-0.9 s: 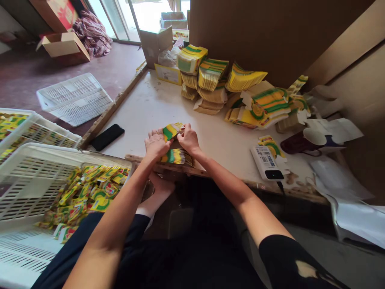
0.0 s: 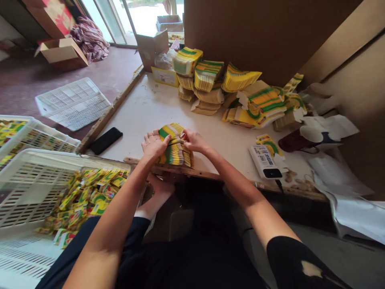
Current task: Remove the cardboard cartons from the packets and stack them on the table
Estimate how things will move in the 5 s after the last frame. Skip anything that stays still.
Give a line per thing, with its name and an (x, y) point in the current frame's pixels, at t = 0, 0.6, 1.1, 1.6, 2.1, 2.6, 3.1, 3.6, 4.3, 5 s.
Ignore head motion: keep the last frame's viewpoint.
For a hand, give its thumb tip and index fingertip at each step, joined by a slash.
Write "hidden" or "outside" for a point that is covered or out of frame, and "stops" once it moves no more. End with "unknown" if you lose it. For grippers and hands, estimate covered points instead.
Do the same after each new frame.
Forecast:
right hand: (186, 144)/(180, 138) (184, 138)/(179, 135) (184, 137)/(178, 133) (182, 136)/(178, 137) (183, 137)/(178, 133) (175, 136)/(174, 133) (180, 138)/(177, 133) (189, 141)/(184, 139) (184, 135)/(178, 132) (182, 135)/(176, 131)

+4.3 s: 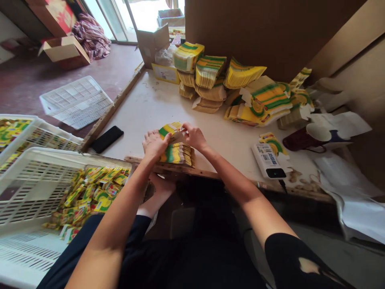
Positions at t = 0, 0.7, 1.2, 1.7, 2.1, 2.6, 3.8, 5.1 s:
right hand: (185, 133)/(178, 131) (182, 133)/(177, 130) (174, 135)/(174, 132) (180, 136)/(176, 130) (188, 141)/(182, 139) (186, 134)/(183, 132) (181, 133)/(176, 129) (180, 131)/(174, 126)

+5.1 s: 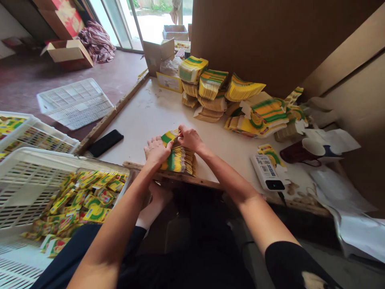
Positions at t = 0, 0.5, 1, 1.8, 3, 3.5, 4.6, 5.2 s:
right hand: (181, 138)/(176, 133) (178, 137)/(176, 133) (173, 143)/(174, 135) (187, 145)/(184, 143) (186, 139)/(180, 140) (185, 139)/(180, 140) (174, 140)/(177, 131) (190, 152)/(186, 149)

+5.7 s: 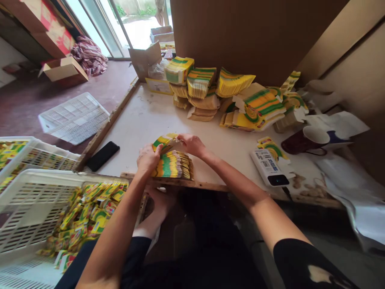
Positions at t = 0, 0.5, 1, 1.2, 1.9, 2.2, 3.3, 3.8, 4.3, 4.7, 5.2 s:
right hand: (181, 142)/(176, 142) (181, 142)/(177, 143) (174, 140)/(171, 135) (172, 138)/(171, 133) (172, 143)/(174, 136) (170, 144)/(172, 137) (185, 141)/(178, 140) (186, 140)/(180, 142) (184, 139)/(180, 140) (182, 138)/(178, 136) (179, 138)/(177, 134)

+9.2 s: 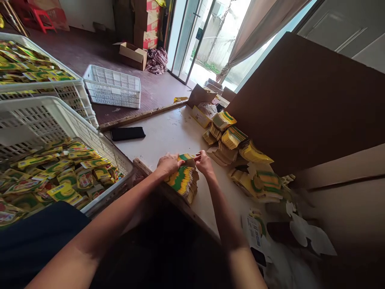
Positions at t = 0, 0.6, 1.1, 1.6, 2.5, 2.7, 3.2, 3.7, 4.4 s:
right hand: (196, 162)/(196, 156) (199, 175)/(198, 169) (200, 167)/(199, 164) (199, 167)/(197, 165) (188, 154)/(189, 154) (187, 153)/(188, 152) (191, 168)/(195, 166) (199, 163)/(197, 161) (198, 166)/(195, 162)

